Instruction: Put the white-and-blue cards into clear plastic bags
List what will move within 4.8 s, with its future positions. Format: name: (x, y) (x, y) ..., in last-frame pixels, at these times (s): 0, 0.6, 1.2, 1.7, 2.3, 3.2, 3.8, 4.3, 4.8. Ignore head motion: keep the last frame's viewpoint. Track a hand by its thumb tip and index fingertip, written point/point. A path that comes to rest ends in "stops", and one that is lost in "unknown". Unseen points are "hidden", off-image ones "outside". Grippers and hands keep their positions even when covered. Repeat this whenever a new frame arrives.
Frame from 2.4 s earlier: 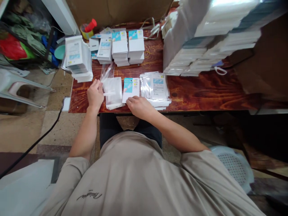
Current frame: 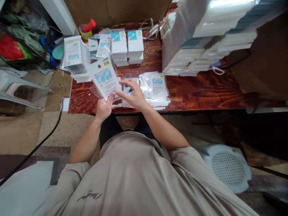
white-and-blue card: (105, 79) (123, 77) (157, 85) (155, 84) (155, 84) (155, 84) (155, 84) hidden hidden
clear plastic bag: (105, 79) (123, 76) (157, 86) (155, 85) (155, 85) (155, 85) (155, 85) hidden hidden
white-and-blue card: (129, 89) (129, 89) (129, 89) (131, 91) (143, 89) (136, 105) (123, 100) (148, 81) (155, 85)
clear plastic bag: hidden hidden (112, 90) (110, 79) (101, 90) (97, 90) (99, 89) (148, 83) (155, 87)
left hand: (114, 93)/(115, 92) (111, 86)/(112, 91) (114, 86)/(105, 80) (110, 75)/(106, 73) (110, 87)/(107, 89) (106, 88)/(103, 92) (116, 95)/(111, 95) (119, 95)/(112, 95) (106, 92)/(104, 94)
right hand: (114, 91)/(119, 90) (131, 87)/(132, 92) (148, 94)/(154, 89) (132, 106)/(132, 106) (151, 93)/(148, 101) (147, 100)/(148, 109) (134, 106)/(132, 112) (157, 91)/(158, 90) (130, 106)/(131, 103)

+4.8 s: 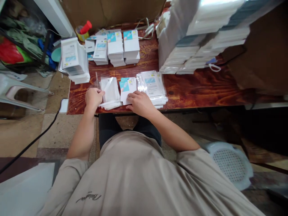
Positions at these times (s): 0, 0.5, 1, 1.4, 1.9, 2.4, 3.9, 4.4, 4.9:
white-and-blue card: (129, 91) (125, 93) (121, 99) (112, 100) (146, 79) (149, 84) stops
clear plastic bag: (106, 88) (95, 77) (98, 81) (91, 86) (146, 81) (149, 85) stops
white-and-blue card: hidden hidden (128, 88) (128, 88) (128, 88) (129, 89) (132, 91) (128, 91) (122, 93)
clear plastic bag: hidden hidden hidden hidden (110, 90) (105, 86) (98, 87) (94, 85) (98, 88)
left hand: (104, 92)/(102, 94) (103, 84)/(102, 87) (107, 90)/(106, 93) (109, 97)/(107, 95) (113, 94)/(107, 93) (104, 91)/(101, 93) (111, 86)/(111, 89) (110, 91)/(109, 91) (115, 94)/(115, 94)
right hand: (128, 105)/(129, 102) (145, 92)/(142, 98) (137, 98)/(135, 102) (126, 108)/(126, 112) (151, 89)/(153, 88) (128, 102)/(129, 101) (145, 86)/(145, 94) (142, 88)/(141, 97) (133, 91)/(131, 96)

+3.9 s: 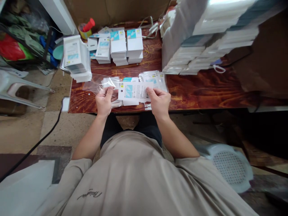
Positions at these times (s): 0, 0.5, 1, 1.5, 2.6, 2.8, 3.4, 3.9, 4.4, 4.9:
white-and-blue card: (135, 91) (131, 91) (125, 93) (119, 96) (154, 84) (154, 84) (154, 84) (154, 84) (154, 84) hidden
clear plastic bag: (100, 86) (96, 84) (100, 88) (110, 92) (154, 85) (154, 85) (154, 85) (154, 85) (154, 85) hidden
white-and-blue card: hidden hidden hidden (132, 84) (131, 92) (131, 91) (138, 97) (133, 94) (117, 94) (153, 86)
clear plastic bag: hidden hidden hidden hidden (107, 86) (105, 78) (100, 74) (106, 76) (110, 90) (153, 86)
left hand: (113, 86)/(113, 88) (112, 91)/(111, 90) (117, 93)/(117, 93) (124, 102)/(126, 103) (107, 90)/(104, 93) (104, 86)/(104, 89) (108, 78)/(106, 83) (115, 83)/(112, 86) (125, 99)/(123, 97) (111, 92)/(104, 90)
right hand: (147, 86)/(147, 94) (145, 88)/(143, 97) (136, 91)/(133, 96) (130, 101)/(129, 91) (129, 105)/(131, 104) (132, 104)/(132, 105) (153, 95)/(152, 99) (148, 92)/(147, 96) (133, 99)/(136, 101) (162, 88)/(168, 87)

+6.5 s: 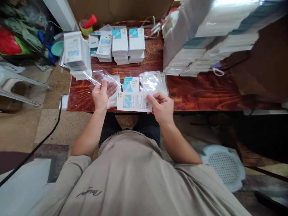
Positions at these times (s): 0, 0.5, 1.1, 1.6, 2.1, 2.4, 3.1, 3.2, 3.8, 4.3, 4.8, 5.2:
white-and-blue card: (134, 101) (130, 96) (154, 78) (159, 83) (159, 83) (159, 83) (159, 83) (159, 83) (159, 83) (159, 83) hidden hidden
clear plastic bag: (102, 81) (101, 85) (152, 81) (157, 85) (157, 85) (157, 85) (157, 85) (157, 85) (157, 85) (157, 85) hidden hidden
white-and-blue card: (131, 86) (131, 86) (131, 86) (133, 92) (145, 84) (132, 100) (136, 97) (136, 93) (123, 89) (136, 85) (155, 86) (155, 86)
clear plastic bag: hidden hidden (113, 87) (109, 85) (102, 72) (106, 74) (108, 75) (108, 74) (111, 79) (136, 86) (155, 86) (155, 86)
white-and-blue card: hidden hidden hidden hidden (136, 82) (136, 82) (136, 82) (136, 82) (136, 82) (134, 86) (133, 89) (132, 86)
clear plastic bag: hidden hidden hidden hidden hidden hidden hidden hidden hidden (113, 84) (110, 82) (103, 75)
left hand: (105, 77)/(108, 82) (115, 86)/(113, 88) (116, 89)/(110, 88) (107, 89)/(104, 90) (110, 82)/(105, 82) (116, 80)/(111, 83) (118, 82)/(112, 85) (121, 85)/(114, 86) (120, 89)/(119, 89) (126, 92)/(123, 91) (110, 90)/(105, 90) (105, 80)/(105, 82)
right hand: (150, 93)/(153, 100) (138, 100)/(140, 103) (158, 91)/(159, 91) (132, 106)/(132, 105) (151, 92)/(148, 93) (144, 98)/(144, 103) (148, 95)/(148, 100) (148, 93)/(148, 100) (139, 96)/(139, 99) (147, 90)/(151, 84) (130, 103)/(132, 99) (136, 95)/(135, 97)

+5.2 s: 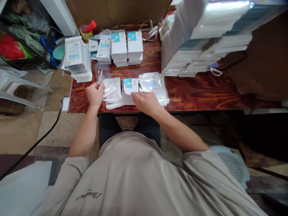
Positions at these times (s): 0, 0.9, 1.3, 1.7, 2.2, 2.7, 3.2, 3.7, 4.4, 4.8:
white-and-blue card: (130, 87) (129, 93) (125, 91) (156, 89) (154, 86) stops
clear plastic bag: (103, 77) (99, 77) (124, 91) (156, 90) (154, 87) stops
white-and-blue card: hidden (134, 84) (134, 84) (134, 84) (131, 91) (131, 88) (136, 89) (131, 90) (118, 93) (131, 84)
clear plastic bag: hidden hidden hidden (110, 85) (103, 77) (101, 77) (102, 80) (108, 76) (104, 88) (131, 85)
left hand: (104, 82)/(104, 84) (118, 86)/(114, 88) (130, 97)/(126, 96) (111, 92)/(105, 89) (106, 83)/(105, 84) (105, 78)/(104, 83) (113, 82)/(113, 85) (114, 86)/(110, 90) (115, 90)/(114, 89) (125, 89)/(122, 90)
right hand: (136, 96)/(134, 98) (136, 102)/(138, 107) (137, 99)/(141, 93) (146, 96)/(151, 91) (130, 105)/(130, 105) (138, 99)/(136, 100) (149, 91)/(148, 94) (147, 95)/(147, 97) (133, 99)/(133, 101) (146, 92)/(149, 85)

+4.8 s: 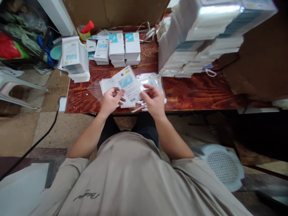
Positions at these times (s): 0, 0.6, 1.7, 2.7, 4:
white-and-blue card: (128, 85) (151, 88) (151, 88) hidden hidden
clear plastic bag: (128, 85) (151, 89) (151, 89) hidden hidden
white-and-blue card: hidden (127, 95) (131, 89) (153, 91) (152, 90)
clear plastic bag: hidden (106, 89) (102, 80) (153, 93) (152, 91)
clear plastic bag: hidden hidden hidden (109, 92) (98, 75)
left hand: (122, 89)/(120, 90) (104, 90)/(103, 92) (117, 84)/(113, 87) (110, 94)/(101, 91) (104, 81)/(101, 85)
right hand: (143, 92)/(146, 86) (126, 109)/(127, 107) (142, 91)/(140, 96) (151, 96)/(157, 88) (140, 97)/(138, 103)

